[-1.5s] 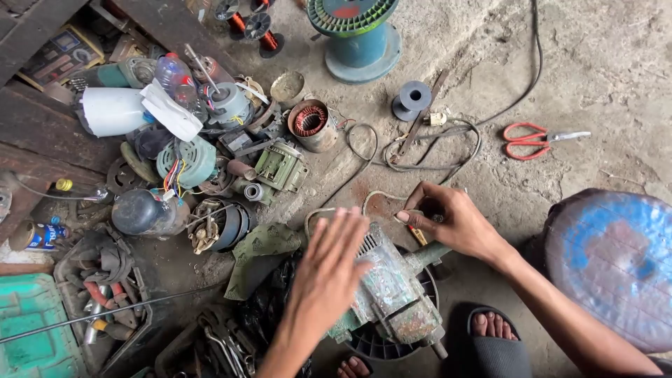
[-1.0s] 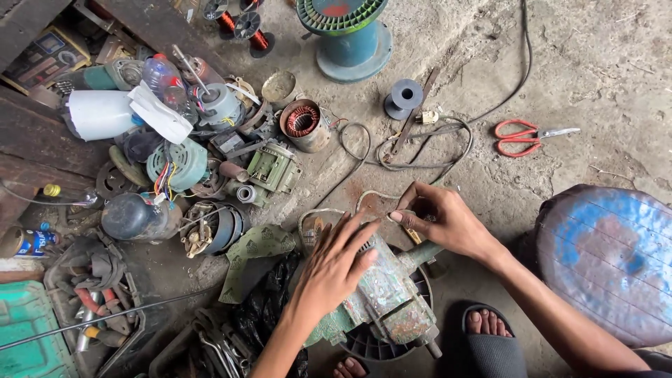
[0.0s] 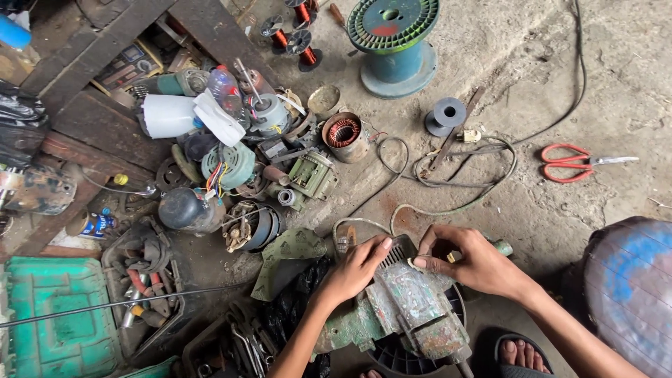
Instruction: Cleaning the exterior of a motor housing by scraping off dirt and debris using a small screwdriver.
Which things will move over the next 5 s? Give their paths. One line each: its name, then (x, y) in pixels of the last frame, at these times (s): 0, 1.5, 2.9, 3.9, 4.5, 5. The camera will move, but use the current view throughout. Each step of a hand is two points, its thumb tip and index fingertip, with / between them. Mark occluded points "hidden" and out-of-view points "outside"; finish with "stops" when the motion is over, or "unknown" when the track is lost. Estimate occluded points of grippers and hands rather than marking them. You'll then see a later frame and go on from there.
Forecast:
worn green-grey electric drill housing: (407, 299) (410, 298) (410, 293) (420, 290) (416, 292) (427, 299)
left hand: (388, 243)/(394, 251) (383, 252)/(381, 263) (380, 253)/(386, 250) (393, 247)/(384, 260) (369, 326)/(347, 284) (416, 340)/(371, 306)
right hand: (418, 266)/(424, 259) (417, 271)/(423, 264) (419, 269)/(425, 261) (428, 260)/(430, 254) (386, 254)/(401, 247) (380, 261)/(402, 258)

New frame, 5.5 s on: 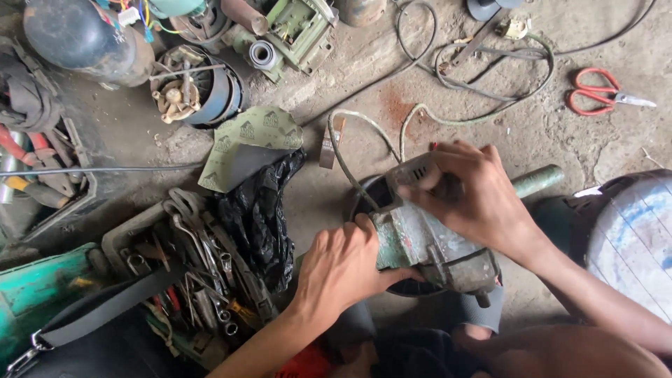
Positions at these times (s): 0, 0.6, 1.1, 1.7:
right hand: (406, 199)/(436, 200) (408, 193)/(439, 194) (399, 170)/(428, 172) (404, 174)/(430, 185)

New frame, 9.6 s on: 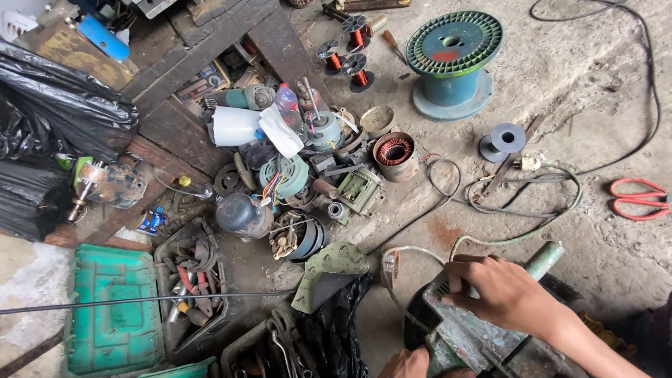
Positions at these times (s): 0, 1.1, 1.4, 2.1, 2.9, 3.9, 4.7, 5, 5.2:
worn green-grey electric drill housing: (469, 334) (472, 341) (471, 340) (471, 334) (471, 321) (466, 321) (474, 327) stops
left hand: (464, 374)/(426, 363) outside/(445, 355) outside/(440, 352) (460, 374)/(436, 356) (457, 371)/(414, 369) (450, 362)/(414, 355) outside/(415, 347) stops
right hand: (447, 299)/(455, 275) (454, 314)/(449, 278) (453, 316)/(447, 289) (455, 311)/(468, 301) (447, 273)/(457, 262) (457, 285)/(451, 265) (471, 289)/(467, 281) (466, 282)/(458, 264) (473, 289)/(469, 283)

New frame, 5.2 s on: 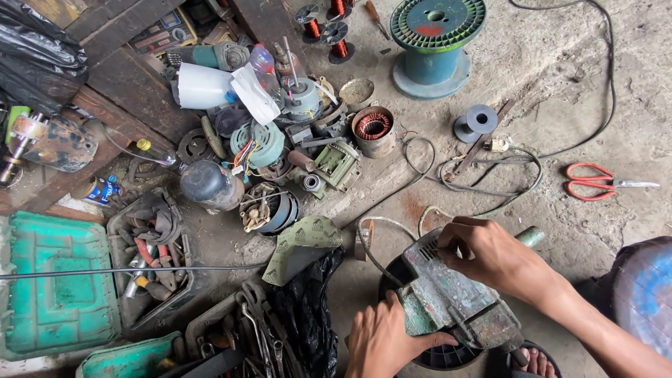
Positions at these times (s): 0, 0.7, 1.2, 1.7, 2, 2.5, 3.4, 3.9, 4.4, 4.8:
worn green-grey electric drill housing: (452, 292) (451, 286) (452, 288) (444, 290) (442, 291) (441, 281) (444, 280) (449, 285) stops
small folded sandpaper piece: (436, 248) (441, 250) (434, 250) hidden hidden hidden hidden (424, 244) (431, 215) hidden
left hand: (456, 341)/(388, 314) (458, 336)/(388, 310) (460, 335)/(393, 312) (459, 334)/(395, 323) (459, 334)/(395, 324) (456, 329)/(396, 318) (458, 334)/(396, 321) (457, 336)/(390, 326) stops
right hand: (450, 258)/(446, 252) (444, 257)/(447, 247) (435, 255)/(436, 247) (425, 265)/(434, 260) (418, 265)/(425, 257) (427, 294)/(446, 289) (435, 291)/(455, 283) (424, 254)/(442, 249) (430, 221)/(448, 221) (439, 264)/(452, 258)

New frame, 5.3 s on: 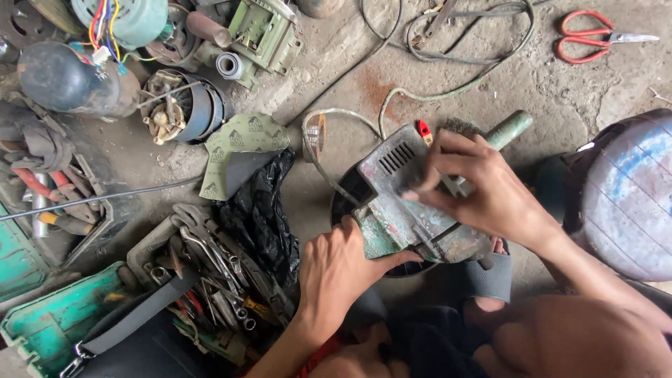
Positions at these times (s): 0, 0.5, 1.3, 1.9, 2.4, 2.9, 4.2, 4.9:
small folded sandpaper piece: hidden hidden hidden hidden (454, 139) outside hidden hidden
left hand: (419, 257)/(347, 250) (418, 253)/(346, 249) (420, 247)/(348, 247) (416, 250)/(342, 244) (419, 256)/(347, 257) (417, 266)/(345, 248) (371, 236)/(329, 242) (394, 231)/(338, 258)
right hand: (408, 205)/(429, 197) (424, 215)/(442, 206) (407, 198)/(428, 191) (404, 206)/(422, 194) (452, 149)/(470, 152) outside/(647, 192) (440, 134)/(449, 135) (418, 172)/(420, 156)

